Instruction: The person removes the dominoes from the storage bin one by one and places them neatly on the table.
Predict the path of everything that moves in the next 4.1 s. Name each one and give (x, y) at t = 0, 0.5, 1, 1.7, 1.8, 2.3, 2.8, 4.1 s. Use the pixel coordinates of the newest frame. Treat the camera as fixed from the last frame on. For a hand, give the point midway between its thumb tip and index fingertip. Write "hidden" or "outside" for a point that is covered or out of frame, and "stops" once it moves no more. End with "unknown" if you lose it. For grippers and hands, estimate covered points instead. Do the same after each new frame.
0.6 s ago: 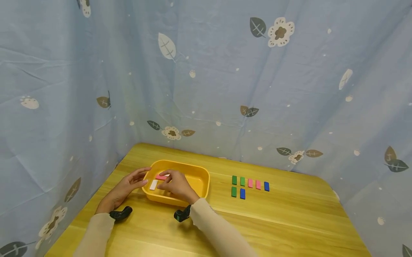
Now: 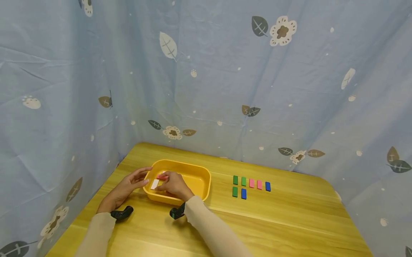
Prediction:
white domino: (154, 184) (155, 184) (155, 184) (158, 178) (160, 177) (179, 174) (198, 174) (245, 189)
right hand: (154, 185) (152, 185) (152, 186) (156, 180) (158, 179) (175, 175) (195, 175) (243, 190)

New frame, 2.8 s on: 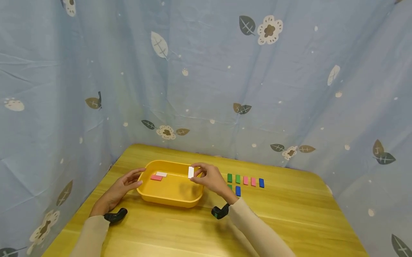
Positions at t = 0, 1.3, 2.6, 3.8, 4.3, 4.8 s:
white domino: (191, 172) (238, 185) (248, 192) stops
right hand: (188, 173) (236, 187) (245, 194) (223, 177) (198, 173) (179, 172)

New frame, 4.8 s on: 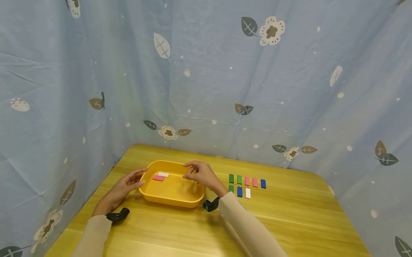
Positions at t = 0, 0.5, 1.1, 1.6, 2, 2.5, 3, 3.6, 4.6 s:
white domino: (164, 174) (164, 174) (164, 174) (164, 174) (163, 176) (163, 177) (163, 177) (169, 172) (208, 169)
right hand: (181, 172) (172, 171) (164, 169) (164, 174) (165, 180) (161, 177) (161, 180) (168, 174) (205, 169)

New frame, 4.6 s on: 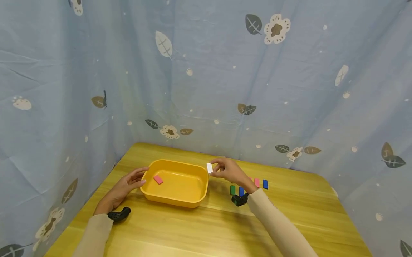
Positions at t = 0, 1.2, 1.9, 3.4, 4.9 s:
white domino: (210, 168) (246, 185) (256, 193) stops
right hand: (207, 169) (244, 186) (255, 195) (255, 188) (188, 166)

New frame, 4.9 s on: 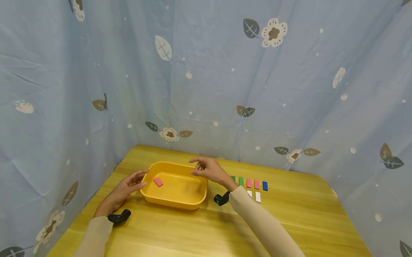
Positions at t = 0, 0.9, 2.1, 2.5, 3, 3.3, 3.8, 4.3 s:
pink domino: (158, 182) (158, 182) (158, 181) (159, 182) (161, 180) (164, 175) (175, 170) (189, 168)
right hand: (187, 168) (164, 172) (154, 183) (155, 184) (157, 182) (160, 177) (171, 172) (185, 170)

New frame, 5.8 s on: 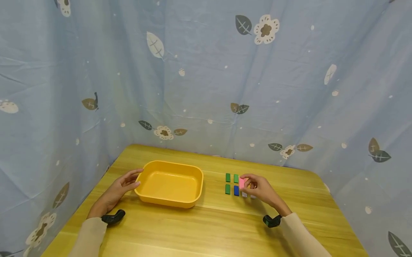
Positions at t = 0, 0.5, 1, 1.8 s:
pink domino: (242, 183) (253, 190) (261, 195) (261, 194)
right hand: (239, 184) (251, 191) (259, 197) (259, 195)

